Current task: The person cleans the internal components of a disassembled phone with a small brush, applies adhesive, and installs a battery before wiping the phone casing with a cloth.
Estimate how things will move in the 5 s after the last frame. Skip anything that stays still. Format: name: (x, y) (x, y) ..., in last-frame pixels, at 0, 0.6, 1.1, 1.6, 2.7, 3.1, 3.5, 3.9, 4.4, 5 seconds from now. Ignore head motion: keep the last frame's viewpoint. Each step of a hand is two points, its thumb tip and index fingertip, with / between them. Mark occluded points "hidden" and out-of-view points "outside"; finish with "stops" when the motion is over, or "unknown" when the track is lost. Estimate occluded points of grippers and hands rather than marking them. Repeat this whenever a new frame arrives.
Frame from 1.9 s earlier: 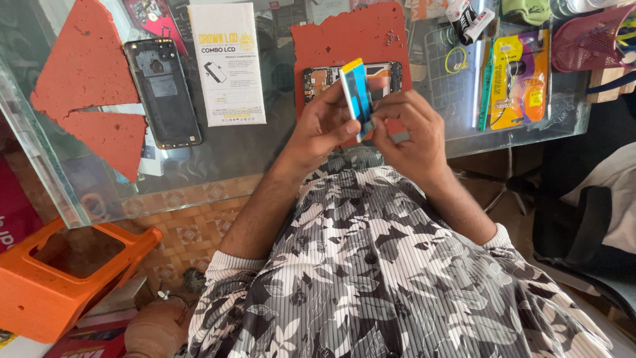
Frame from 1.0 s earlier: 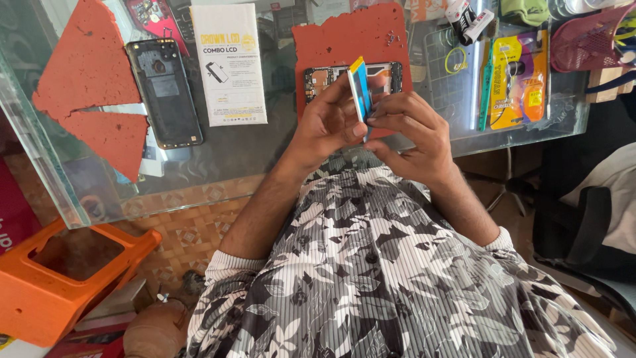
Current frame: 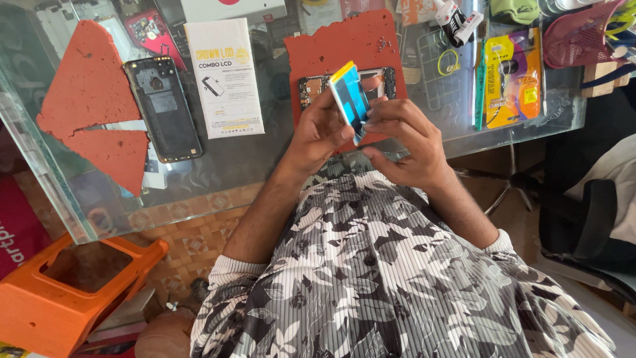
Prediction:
phone battery: (351, 101) (347, 98) (362, 97) (360, 101) (365, 93) (361, 94) (355, 95) stops
opened phone body: (366, 85) (366, 85) (366, 85) (366, 85) (349, 95) (346, 96) (342, 96) stops
left hand: (352, 130)/(359, 78) (352, 125)/(349, 67) (345, 106)/(345, 83) (343, 103)/(345, 91) (330, 124)/(327, 101) (330, 123)/(328, 105) (331, 124)/(329, 104) (330, 121)/(336, 104) stops
right hand: (364, 149)/(371, 127) (361, 141)/(363, 138) (386, 111)/(394, 100) (366, 130)/(376, 88) (380, 114)/(375, 90) (374, 115)/(369, 91) (372, 118)/(364, 93) stops

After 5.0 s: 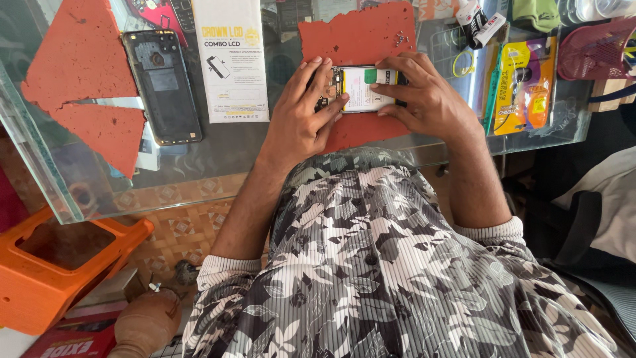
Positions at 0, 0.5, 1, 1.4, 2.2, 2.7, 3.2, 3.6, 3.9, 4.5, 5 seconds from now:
opened phone body: (362, 89) (353, 91) (344, 97) stops
left hand: (341, 115)/(349, 98) (338, 111)/(345, 97) (340, 110)/(346, 94) (341, 109)/(346, 95) (342, 110)/(346, 97) (342, 111)/(347, 97) (341, 113)/(346, 99) (341, 113)/(346, 99) (340, 113)/(347, 98) (342, 114)/(340, 92) (342, 115)/(333, 88)
right hand: (382, 116)/(375, 89) (371, 72)/(373, 67) (337, 76)/(344, 60) (340, 77)/(347, 59) (338, 79)/(346, 57) (344, 79)/(346, 56) stops

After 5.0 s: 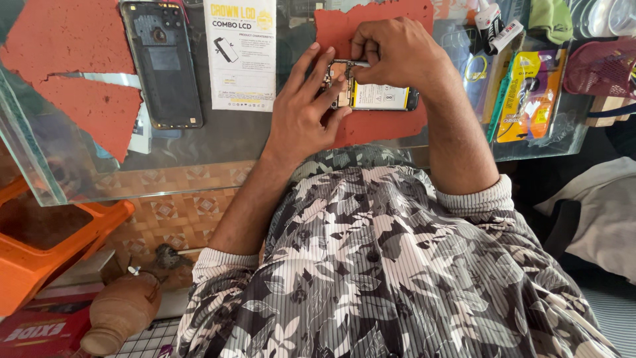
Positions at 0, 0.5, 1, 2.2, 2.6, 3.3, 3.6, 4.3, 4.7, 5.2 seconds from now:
phone battery: (382, 92) (383, 93) (381, 96) (367, 82) (379, 86) (379, 96) stops
teal toothbrush: (499, 95) (499, 95) (499, 95) (499, 95) (499, 95) (521, 79) (448, 97) (363, 97) (359, 113) (371, 105)
left hand: (348, 111)/(342, 82) (349, 110)/(344, 83) (348, 111)/(344, 81) (348, 109)/(342, 82) (343, 107)/(341, 79) (354, 120)/(330, 56) (327, 100)/(320, 57) (329, 107)/(323, 58) stops
right hand: (355, 75)/(360, 52) (353, 79)/(362, 53) (352, 80)/(361, 53) (348, 90)/(360, 53) (379, 97)/(392, 66) (513, 98)/(525, 91) (446, 105)/(448, 92) (371, 112)/(362, 98) (370, 122)/(362, 108) (379, 116)/(372, 104)

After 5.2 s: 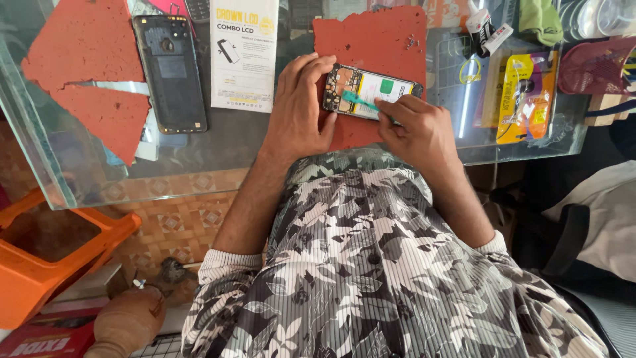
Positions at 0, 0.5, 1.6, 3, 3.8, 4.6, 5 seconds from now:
opened phone body: (372, 94) (371, 94) (368, 92) (378, 99) (373, 107) (378, 112) (378, 112)
black phone back cover: (171, 74) (171, 74) (171, 74) (171, 74) (171, 74) (177, 65) (156, 58)
teal toothbrush: (373, 106) (371, 96) (362, 77) (387, 103) (397, 101) (403, 90) (400, 84)
left hand: (331, 111)/(327, 62) (347, 112)/(334, 68) (351, 114)/(349, 96) (351, 116)/(350, 99) (187, 85)/(119, 63) (163, 72)/(142, 71) (127, 70)/(108, 68)
right hand: (381, 118)/(374, 105) (389, 98)/(386, 89) (375, 88)/(370, 73) (396, 105)/(393, 92) (379, 128)/(404, 68) (412, 105)/(408, 77) (400, 109)/(401, 84)

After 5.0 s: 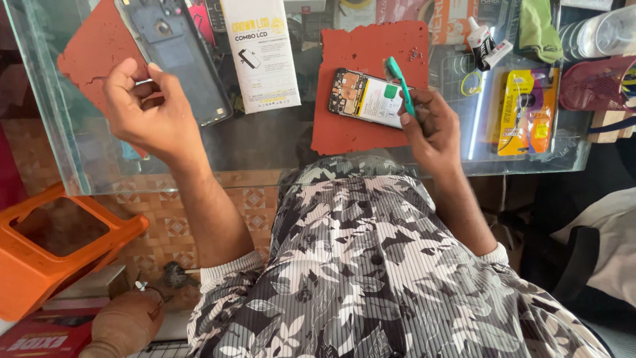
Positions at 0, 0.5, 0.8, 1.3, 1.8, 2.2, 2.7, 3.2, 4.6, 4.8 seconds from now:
phone battery: (383, 102) (383, 102) (383, 102) (383, 102) (374, 89) (353, 54) stops
opened phone body: (374, 100) (374, 100) (374, 100) (375, 100) (364, 87) (342, 50) stops
black phone back cover: (179, 58) (342, 78) (309, 82) (291, 123) (280, 133) (313, 143) (315, 148) (316, 143) (332, 125) (329, 125)
teal toothbrush: (404, 89) (380, 100) (370, 101) (406, 93) (389, 73) (369, 51) (364, 120) (380, 140) (475, 90) (475, 90)
left hand: (152, 67)/(135, 64) (329, 92)/(308, 59) (312, 93)/(340, 53) (346, 125)/(298, 88) (331, 155)/(284, 106) (356, 151)/(310, 111) (355, 143)/(311, 117) (358, 143)/(315, 115) (356, 155)/(329, 101) (354, 157)/(325, 101)
right hand: (404, 115)/(405, 92) (363, 125)/(369, 116) (380, 121)/(383, 100) (388, 134)/(411, 85) (369, 115)/(391, 63) (381, 90)/(379, 50) (385, 151)/(362, 121) (395, 171)/(370, 134) unknown

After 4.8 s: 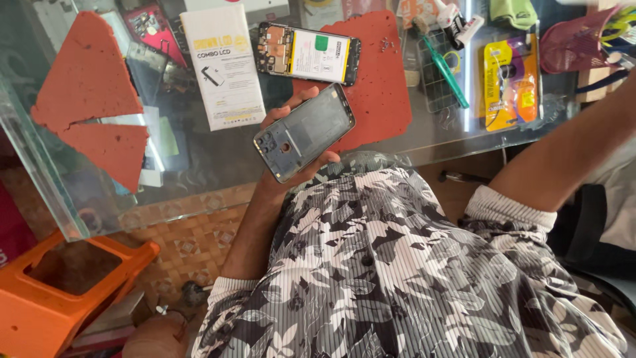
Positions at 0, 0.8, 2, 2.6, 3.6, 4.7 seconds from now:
black phone back cover: (303, 132) (311, 109) (318, 124) (300, 114) (290, 138) (308, 104)
clear spray bottle: hidden (378, 157) (366, 142) (370, 152) (379, 149) (366, 166)
left hand: (336, 159)/(294, 111) (337, 146)/(304, 85) (331, 164)/(321, 86) (320, 161)/(297, 72) (333, 171)/(287, 110) (340, 119)/(301, 94)

